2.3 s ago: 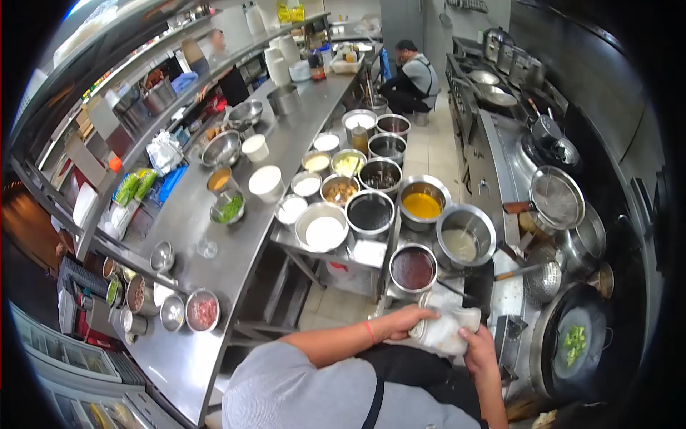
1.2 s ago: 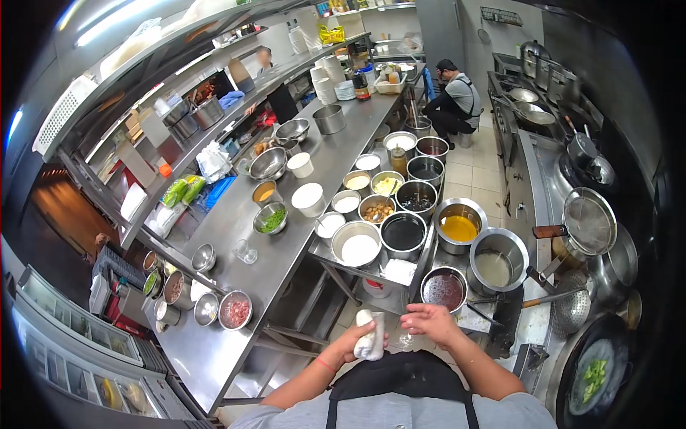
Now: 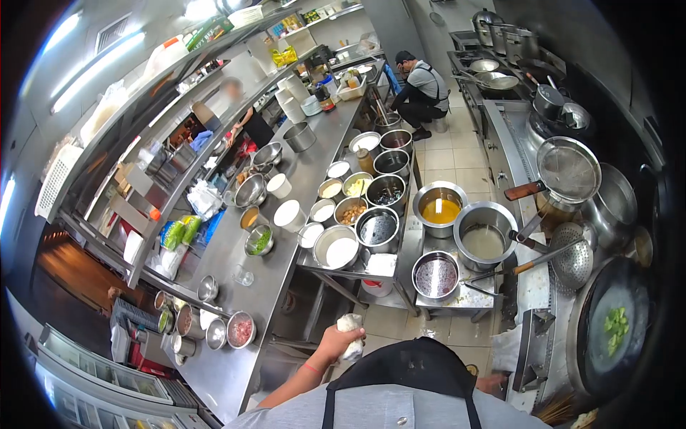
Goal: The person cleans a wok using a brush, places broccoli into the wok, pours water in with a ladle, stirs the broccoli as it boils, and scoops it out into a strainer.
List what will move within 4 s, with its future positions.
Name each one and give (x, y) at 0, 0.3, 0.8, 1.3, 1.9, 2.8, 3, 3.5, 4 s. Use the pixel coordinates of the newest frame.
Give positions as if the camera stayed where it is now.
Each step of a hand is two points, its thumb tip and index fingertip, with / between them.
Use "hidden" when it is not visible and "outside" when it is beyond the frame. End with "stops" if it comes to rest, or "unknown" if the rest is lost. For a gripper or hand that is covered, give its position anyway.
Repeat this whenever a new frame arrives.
white cloth: (350, 335) (338, 344) (321, 375) (326, 359) (324, 357) (331, 360) (310, 352) (266, 336) (327, 378)
left hand: (363, 332)/(362, 333) (350, 344)/(342, 345) (332, 380)/(323, 384) (336, 367)/(328, 369) (333, 365)/(324, 365) (340, 365)/(332, 366) (319, 354)/(307, 352) (272, 332)/(267, 331) (340, 383)/(334, 385)
right hand: (475, 388)/(482, 380) (476, 388)/(481, 380) (477, 390)/(480, 384) (477, 401)/(476, 397) (483, 397)/(485, 395) (471, 393)/(472, 390) (473, 394)/(472, 392) (472, 361)/(473, 364) (467, 379)/(470, 381)

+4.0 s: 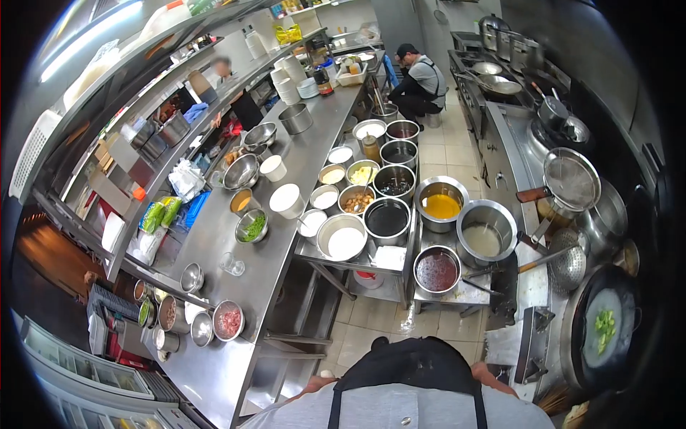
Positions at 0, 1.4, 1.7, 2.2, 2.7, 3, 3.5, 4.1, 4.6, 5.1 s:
white cloth: (326, 375) (236, 381) stops
left hand: (340, 381)/(333, 382) (228, 376)/(232, 376) stops
right hand: (467, 373)/(470, 375) (371, 313)/(375, 310) (261, 267)/(265, 274) (261, 266)/(266, 277) (262, 270)/(267, 278) stops

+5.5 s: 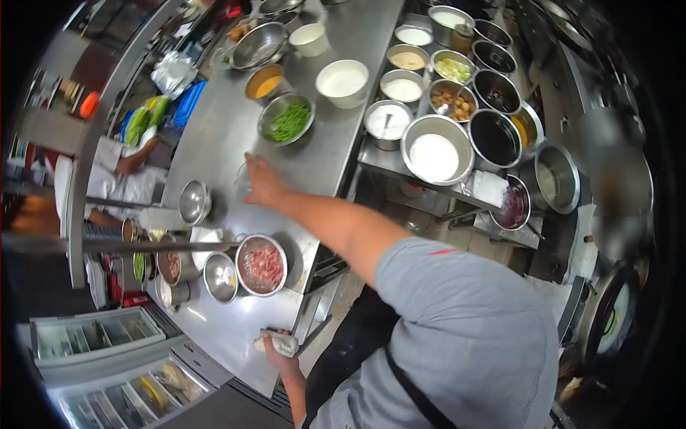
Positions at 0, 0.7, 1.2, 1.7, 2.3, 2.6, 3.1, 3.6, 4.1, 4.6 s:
white cloth: (279, 342) (279, 343) (278, 343) (276, 342) (277, 340) (294, 338) (407, 294) (527, 320) (580, 280) (594, 240)
clear measuring cup: (244, 179) (368, 252) hidden hidden hidden hidden hidden hidden hidden hidden
long steel ladle with wooden grip: hidden hidden hidden hidden hidden hidden (600, 232) (600, 232) (600, 232) (621, 251)
left hand: (265, 336)/(272, 332) (264, 336)/(274, 333) (263, 334)/(272, 332) (266, 336)/(272, 332) (270, 335)/(274, 332) (288, 332)/(293, 326) (416, 293)/(413, 283) (534, 317)/(532, 314) (587, 283)/(582, 276) (596, 255)/(592, 250)
right hand: (251, 195)/(251, 161) (376, 265)/(370, 236) (336, 216)/(339, 205) (403, 243)/(412, 245) (419, 245)/(422, 255) (425, 266)/(431, 258) (488, 307)/(491, 309) (502, 344)/(500, 347) (588, 241)/(574, 243) (620, 258)/(618, 260)

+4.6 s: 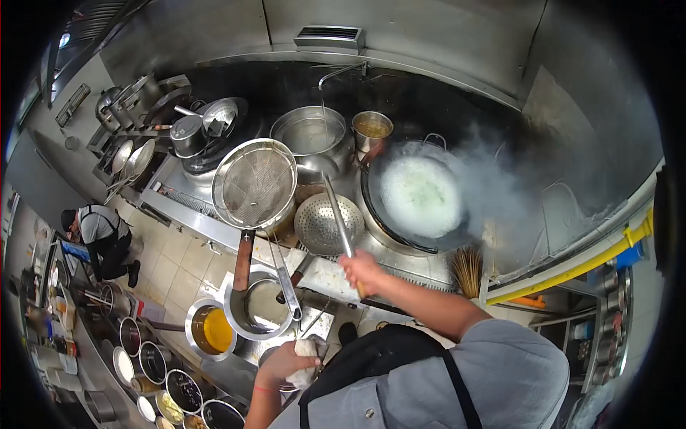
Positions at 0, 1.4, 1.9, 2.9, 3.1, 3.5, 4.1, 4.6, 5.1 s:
white cloth: (304, 363) (290, 355) (289, 373) (334, 349) (344, 334) (358, 321) (369, 341) (377, 332) (371, 335)
long steel ladle with wooden grip: (338, 217) (353, 141) (323, 150) (389, 152) (430, 162) (462, 243) (455, 221) (464, 230) (470, 195)
broccoli florets: (427, 195) hidden hidden hidden hidden hidden (424, 194) (408, 203) (425, 196)
left hand: (320, 363)/(317, 353) (303, 349)/(304, 342) (300, 372)/(299, 360) (345, 345)/(342, 336) (354, 328)/(352, 323) (369, 319)/(366, 312) (381, 335)/(377, 329) (389, 324)/(386, 320) (384, 327)/(382, 323)
right hand: (338, 260)/(342, 258) (372, 178)/(372, 175) (319, 149)/(318, 151) (413, 193)/(413, 190) (460, 234)/(460, 216) (503, 290)/(501, 269) (471, 248)/(469, 245) (498, 296)/(499, 272) (483, 249)/(487, 229)

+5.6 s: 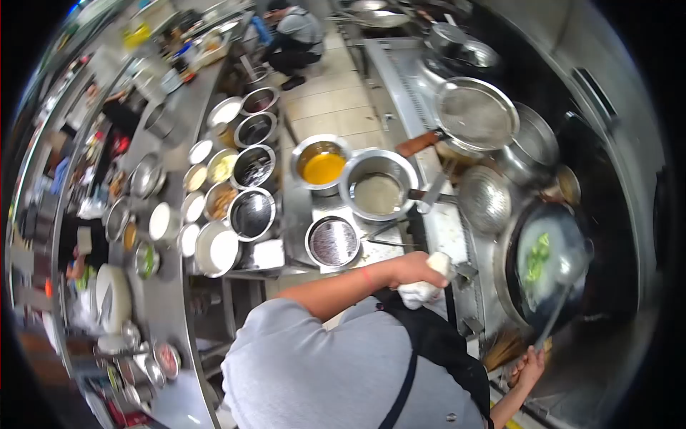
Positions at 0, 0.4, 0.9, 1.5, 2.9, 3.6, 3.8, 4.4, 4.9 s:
white cloth: (427, 280) (422, 286) (431, 285) (425, 289) (442, 285) (453, 285) (447, 279) (458, 282) (452, 280)
long steel ladle with wooden grip: (558, 304) (541, 310) (532, 320) (546, 310) (546, 304) (548, 305) (569, 303) (543, 302) (534, 320)
broccoli florets: (538, 258) (542, 255) (544, 255) (546, 254) (553, 260) (555, 240) (559, 260) (552, 244) (536, 260)
left hand: (445, 287)/(441, 283) (440, 292)/(437, 287) (450, 291)/(445, 287) (443, 295)/(442, 290) (455, 290)/(452, 288) (465, 291)/(462, 290) (460, 286)/(457, 285) (470, 289)/(466, 289) (468, 288)/(461, 283)
right hand: (533, 348)/(538, 344) (528, 350)/(530, 347) (511, 375)/(528, 360) (534, 339)/(533, 342) (532, 340)/(531, 336) (519, 358)/(537, 345) (536, 338)/(549, 333) (527, 343)/(526, 333) (507, 380)/(522, 368)

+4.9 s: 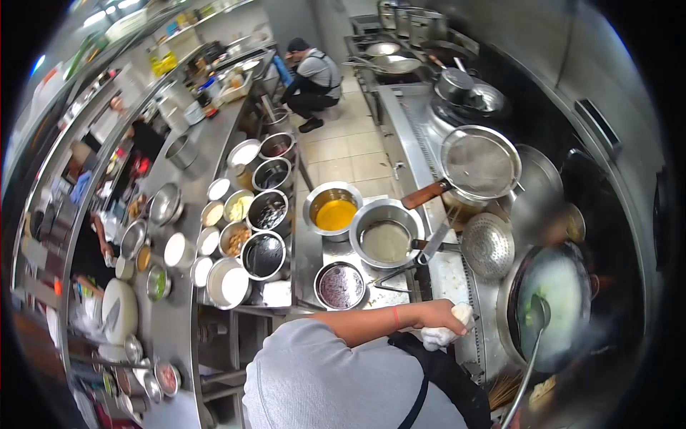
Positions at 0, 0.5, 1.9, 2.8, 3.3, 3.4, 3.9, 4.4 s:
white cloth: (448, 326) (416, 327) (414, 329) (420, 327) (429, 329) (433, 330) (424, 328) (438, 328)
long steel ladle with wooden grip: (532, 363) (569, 350) (564, 367) (547, 355) (536, 362) (535, 361) (565, 360) (549, 353)
broccoli florets: (535, 304) (543, 301) hidden hidden hidden (560, 294) (557, 292) (554, 290)
left hand: (463, 334)/(458, 329) (436, 332)/(432, 328) (433, 334)/(431, 330) (438, 332)/(435, 329) (444, 332)/(442, 328) (447, 334)/(446, 329) (437, 329)/(435, 327) (450, 330)/(448, 328)
right hand: (502, 421)/(518, 409) (537, 388)/(554, 381) (537, 396)/(546, 389) (522, 388)/(530, 381) (500, 428)/(519, 410) (503, 421)/(524, 404) (535, 384)/(549, 380) (511, 404)/(525, 395)

